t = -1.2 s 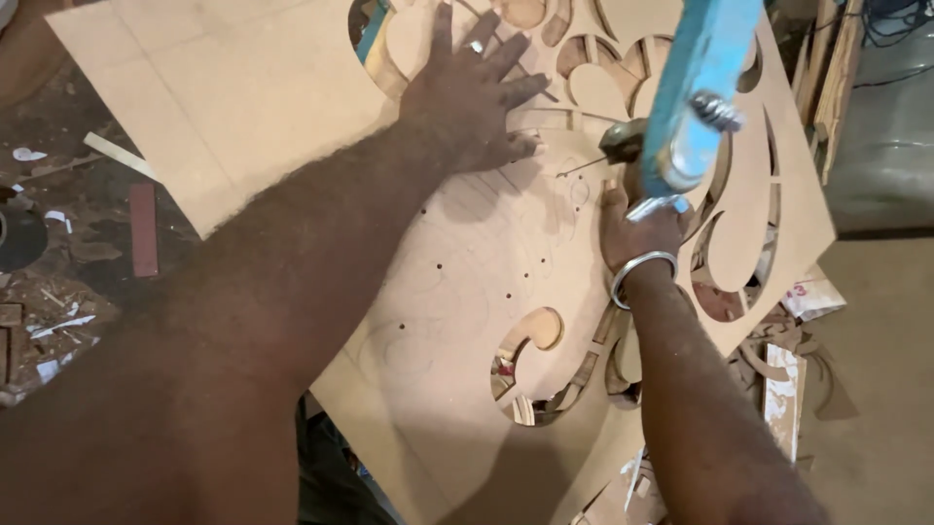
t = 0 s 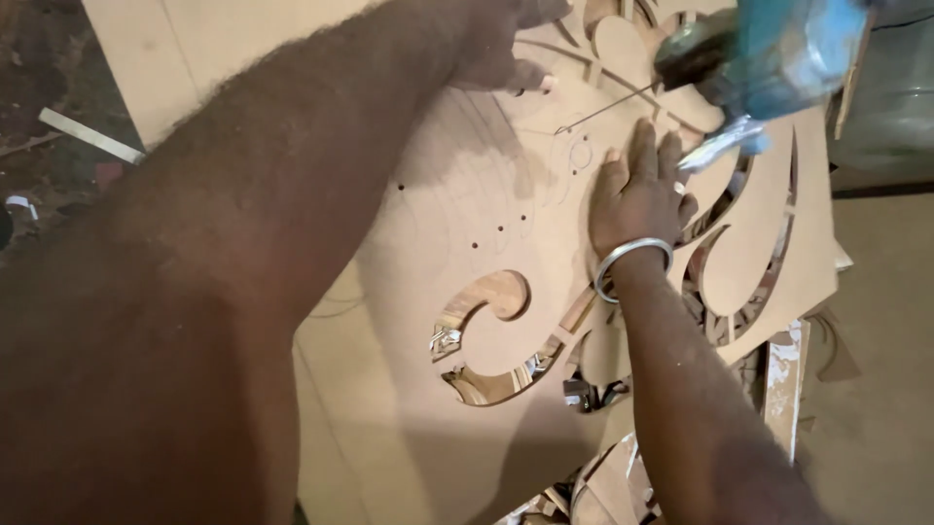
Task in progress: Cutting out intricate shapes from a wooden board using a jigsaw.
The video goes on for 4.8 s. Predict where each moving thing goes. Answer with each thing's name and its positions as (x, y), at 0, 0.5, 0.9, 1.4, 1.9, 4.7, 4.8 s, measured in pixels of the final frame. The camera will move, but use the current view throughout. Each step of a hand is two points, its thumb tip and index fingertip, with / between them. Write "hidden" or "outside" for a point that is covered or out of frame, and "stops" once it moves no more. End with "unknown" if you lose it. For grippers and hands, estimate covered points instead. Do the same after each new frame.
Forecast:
wooden board with ornate cutouts: (499, 175) (501, 160) (496, 150) (499, 143) (500, 133) (504, 121) (504, 123)
right hand: (610, 159)/(650, 123) (606, 157)/(648, 123) (598, 158)/(639, 124) (592, 162)/(632, 126) (584, 159)/(625, 122) (594, 146)/(627, 109) (596, 144)/(628, 105)

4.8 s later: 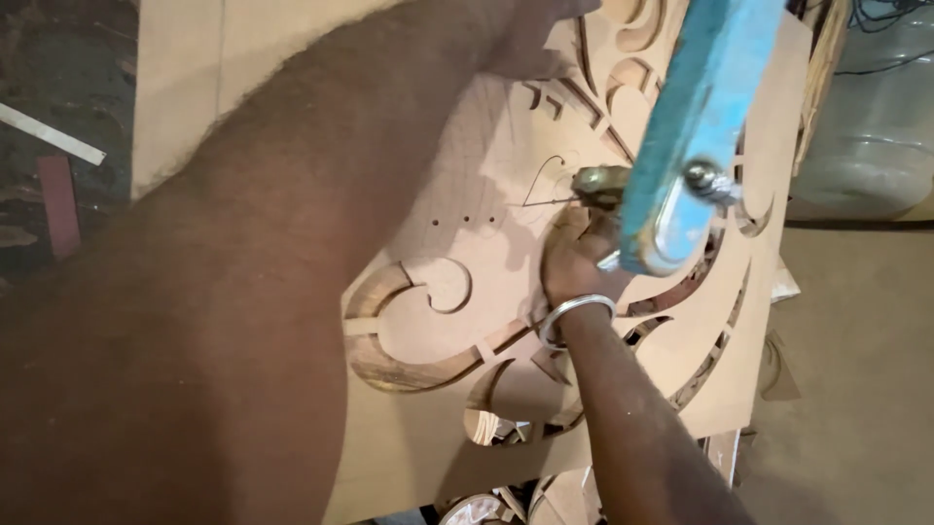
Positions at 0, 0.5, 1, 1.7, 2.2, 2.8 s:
wooden board with ornate cutouts: (489, 175) (499, 173) (498, 169) (509, 171) stops
right hand: (577, 204)/(609, 167) (592, 189)/(619, 154) (637, 187)/(642, 155) (620, 176)/(651, 138) (613, 171)/(638, 126) (616, 170)/(644, 124)

